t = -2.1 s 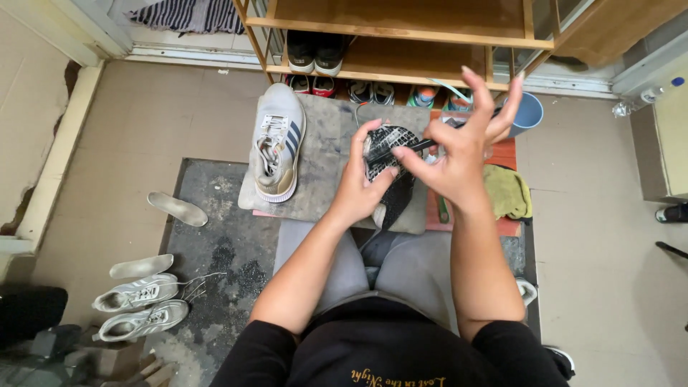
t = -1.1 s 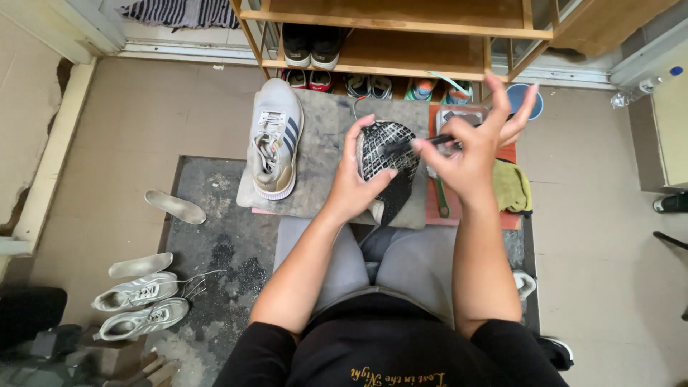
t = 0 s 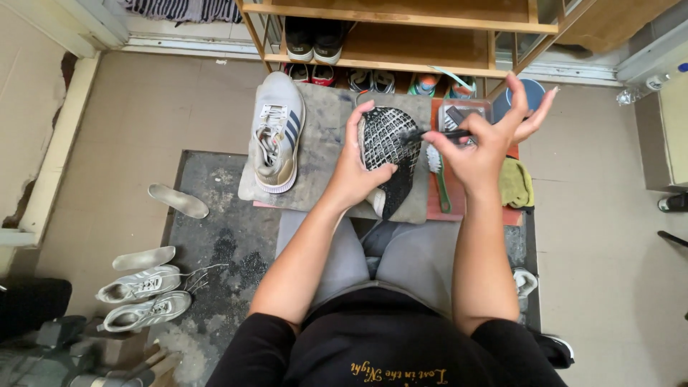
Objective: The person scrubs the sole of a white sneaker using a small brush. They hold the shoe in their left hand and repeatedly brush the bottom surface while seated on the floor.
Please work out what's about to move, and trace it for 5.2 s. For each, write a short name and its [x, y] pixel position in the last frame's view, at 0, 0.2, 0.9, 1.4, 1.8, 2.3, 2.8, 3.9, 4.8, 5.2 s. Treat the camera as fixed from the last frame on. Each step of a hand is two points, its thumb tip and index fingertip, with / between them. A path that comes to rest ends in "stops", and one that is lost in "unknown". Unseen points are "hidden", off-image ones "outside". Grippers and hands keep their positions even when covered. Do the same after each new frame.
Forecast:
small black brush: [436, 135] [420, 148] [435, 142] [444, 136] [438, 142] [413, 160] [421, 147] [413, 157] [421, 155] [439, 146]
left hand: [392, 165]/[372, 106] [393, 168]/[371, 105] [394, 167]/[368, 104] [395, 167]/[369, 103] [396, 168]/[369, 103] [403, 169]/[371, 101] [393, 168]/[365, 104] [401, 163]/[366, 101] [401, 166]/[360, 94] [399, 166]/[360, 103]
right hand: [424, 128]/[460, 141] [409, 150]/[443, 147] [422, 139]/[451, 145] [433, 129]/[461, 142] [427, 137]/[455, 145] [394, 158]/[419, 157] [404, 144]/[422, 144] [390, 157]/[410, 155] [399, 154]/[429, 147] [421, 139]/[446, 140]

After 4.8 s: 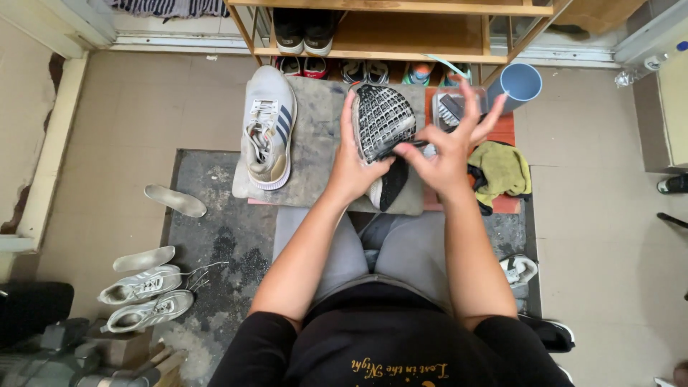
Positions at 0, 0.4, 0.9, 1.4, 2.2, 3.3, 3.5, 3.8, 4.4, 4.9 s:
small black brush: [413, 145] [431, 135] [446, 125] [428, 137] [437, 133] [438, 124] [401, 150] [422, 133] [443, 125] [410, 148]
left hand: [393, 157]/[348, 85] [391, 158]/[348, 94] [394, 157]/[354, 99] [393, 159]/[354, 101] [394, 158]/[361, 109] [391, 159]/[369, 119] [392, 161]/[370, 117] [392, 159]/[369, 117] [394, 158]/[368, 121] [383, 161]/[359, 115]
right hand: [390, 145]/[421, 137] [412, 129]/[438, 129] [430, 118]/[454, 124] [411, 131]/[436, 134] [422, 128]/[443, 133] [417, 117]/[441, 126] [381, 151]/[403, 144] [405, 130]/[426, 133] [445, 128]/[440, 144] [416, 156]/[411, 143]

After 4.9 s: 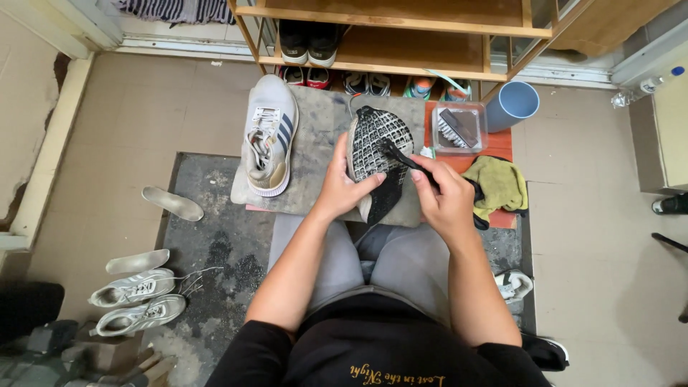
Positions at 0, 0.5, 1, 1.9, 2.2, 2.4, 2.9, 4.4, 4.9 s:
small black brush: [411, 163] [397, 145] [385, 152] [389, 137] [395, 145] [401, 131] [408, 144] [414, 164] [406, 161]
left hand: [383, 174]/[361, 129] [381, 171]/[357, 114] [379, 172]/[353, 116] [378, 175]/[351, 119] [376, 176]/[350, 120] [376, 176]/[350, 120] [373, 179]/[346, 123] [379, 180]/[369, 146] [381, 181]/[370, 150]
right hand: [416, 171]/[412, 158] [409, 159]/[401, 150] [399, 164]/[392, 157] [399, 148]/[392, 139] [404, 156]/[399, 147] [412, 140]/[406, 131] [416, 152]/[412, 144] [424, 178]/[422, 171] [415, 181]/[411, 175]

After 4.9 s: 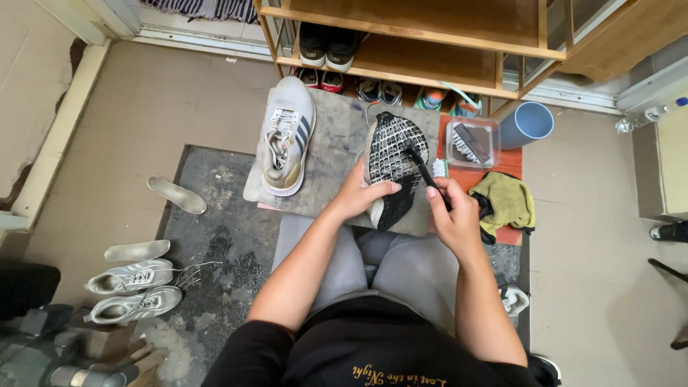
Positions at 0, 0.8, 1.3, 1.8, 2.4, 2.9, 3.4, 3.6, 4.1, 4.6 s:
white sneaker with black patterned sole: [396, 167] [397, 167] [396, 165] [398, 175] [400, 183] [405, 178] [417, 168] [422, 165] [379, 169] [377, 170]
small black brush: [425, 172] [418, 165] [416, 162] [424, 172] [441, 174] [438, 175] [483, 123] [490, 95] [468, 112] [468, 112]
left hand: [397, 189]/[389, 158] [396, 189]/[392, 164] [394, 186]/[392, 162] [394, 188]/[391, 164] [402, 179]/[399, 119] [404, 182]/[398, 117] [425, 168]/[417, 131] [432, 170]/[422, 132] [421, 170]/[424, 130] [421, 168]/[416, 121]
right hand: [432, 192]/[428, 186] [428, 178]/[438, 203] [425, 176]/[441, 198] [433, 180]/[444, 180] [437, 179]/[455, 175] [435, 173]/[462, 178] [458, 111]/[503, 125] [456, 91]/[518, 84] [437, 115]/[491, 100] [434, 117]/[483, 107]

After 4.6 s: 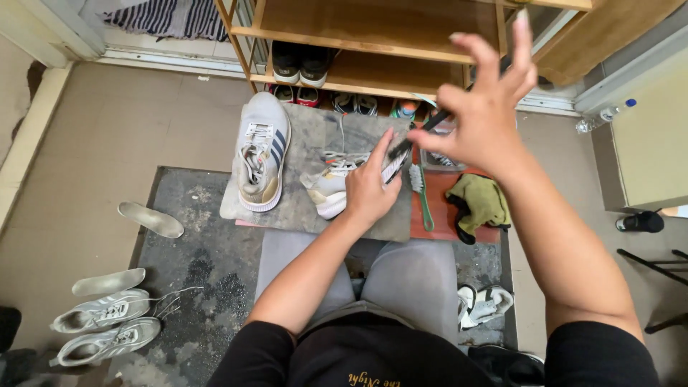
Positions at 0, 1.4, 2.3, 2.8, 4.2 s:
white sneaker with black patterned sole: [355, 181] [358, 174] [356, 175] [388, 160] [389, 164]
small black brush: [436, 119] [446, 119] [466, 101] [439, 134] [444, 137]
right hand: [404, 126]/[450, 113] [413, 120]/[465, 114] [444, 91]/[490, 99] [403, 133]/[445, 134] [412, 126]/[446, 139]

